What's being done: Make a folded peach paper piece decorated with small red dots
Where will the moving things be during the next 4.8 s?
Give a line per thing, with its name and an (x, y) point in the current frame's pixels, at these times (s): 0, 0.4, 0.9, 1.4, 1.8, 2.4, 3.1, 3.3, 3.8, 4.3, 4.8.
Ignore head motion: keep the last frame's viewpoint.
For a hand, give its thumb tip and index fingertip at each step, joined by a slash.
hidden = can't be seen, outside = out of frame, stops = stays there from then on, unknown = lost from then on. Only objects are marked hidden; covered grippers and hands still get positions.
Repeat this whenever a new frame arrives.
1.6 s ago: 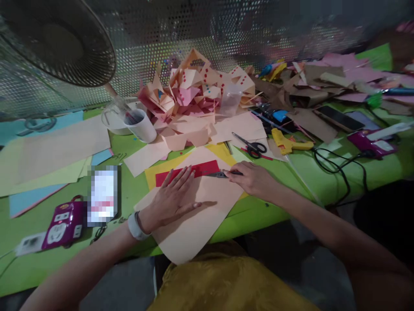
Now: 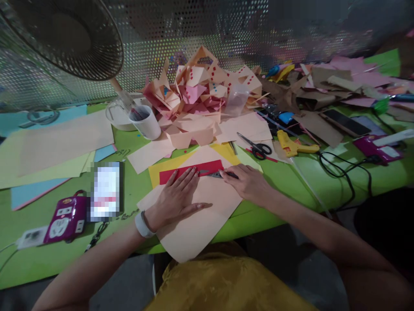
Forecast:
orange and black utility knife: (228, 175) (227, 176) (228, 177) (226, 176) (222, 177) (223, 177) (219, 178) (219, 179) (216, 178) (215, 180) (212, 179)
left hand: (205, 209)/(202, 175) (205, 209)/(202, 175) (202, 209)/(201, 174) (198, 210)/(193, 175) (198, 211)/(193, 176) (198, 211)/(193, 175) (197, 211)/(193, 175) (197, 211)/(193, 176) (191, 214)/(184, 177) unknown
right hand: (231, 180)/(221, 175) (231, 180)/(220, 176) (231, 181)/(221, 177) (227, 181)/(219, 176) (225, 180)/(215, 176) (227, 181)/(215, 177) (221, 182)/(211, 178) (221, 183)/(210, 179) (220, 183)/(209, 178) (218, 184)/(207, 179) (215, 185)/(204, 179)

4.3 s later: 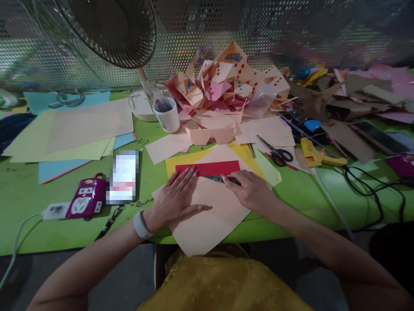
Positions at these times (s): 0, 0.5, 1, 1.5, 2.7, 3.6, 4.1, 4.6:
wide red paper strip: (208, 169) (207, 169) (207, 169) (206, 170) (226, 165) stops
right hand: (233, 184)/(222, 178) (231, 184)/(219, 177) (228, 185)/(217, 178) (225, 185)/(213, 178) (234, 182)/(225, 175) (233, 185)/(223, 178) (229, 185)/(219, 178) (226, 185)/(216, 178)

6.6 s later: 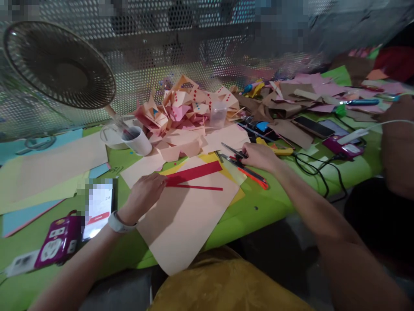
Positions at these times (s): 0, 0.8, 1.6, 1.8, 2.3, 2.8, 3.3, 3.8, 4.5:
black-handled scissors: (237, 154) (237, 146) (212, 161) (207, 162) (205, 167) (205, 166) (206, 165) (207, 165) (207, 173)
thin red paper strip: (195, 187) (207, 184) (179, 215) (176, 219) (169, 227) (170, 217) (170, 206) stops
left hand: (165, 183)/(168, 183) (203, 184)/(210, 182) (193, 189)/(196, 190) (194, 190)/(197, 189) (198, 198)/(208, 186) (199, 195)/(204, 186) (190, 176)/(191, 171) (192, 179)/(193, 176) (187, 174)/(188, 179)
right hand: (243, 160)/(244, 154) (239, 157)/(237, 144) (212, 173)/(209, 161) (209, 175)/(205, 163) (208, 182)/(203, 169) (208, 180)/(203, 167) (207, 177)/(203, 164) (205, 177)/(203, 166) (205, 182)/(206, 179)

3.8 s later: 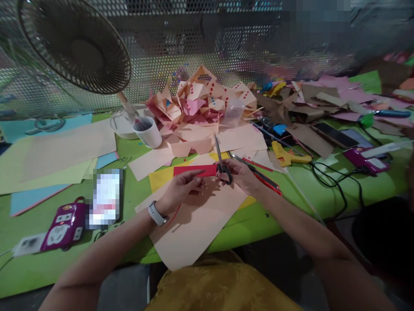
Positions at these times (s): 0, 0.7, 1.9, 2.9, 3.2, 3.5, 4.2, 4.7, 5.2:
black-handled scissors: (221, 165) (220, 174) (222, 185) stops
left hand: (206, 178)/(205, 174) (200, 173)/(199, 177) stops
right hand: (218, 177)/(216, 165) (218, 183)/(218, 179) (218, 196)/(215, 188) stops

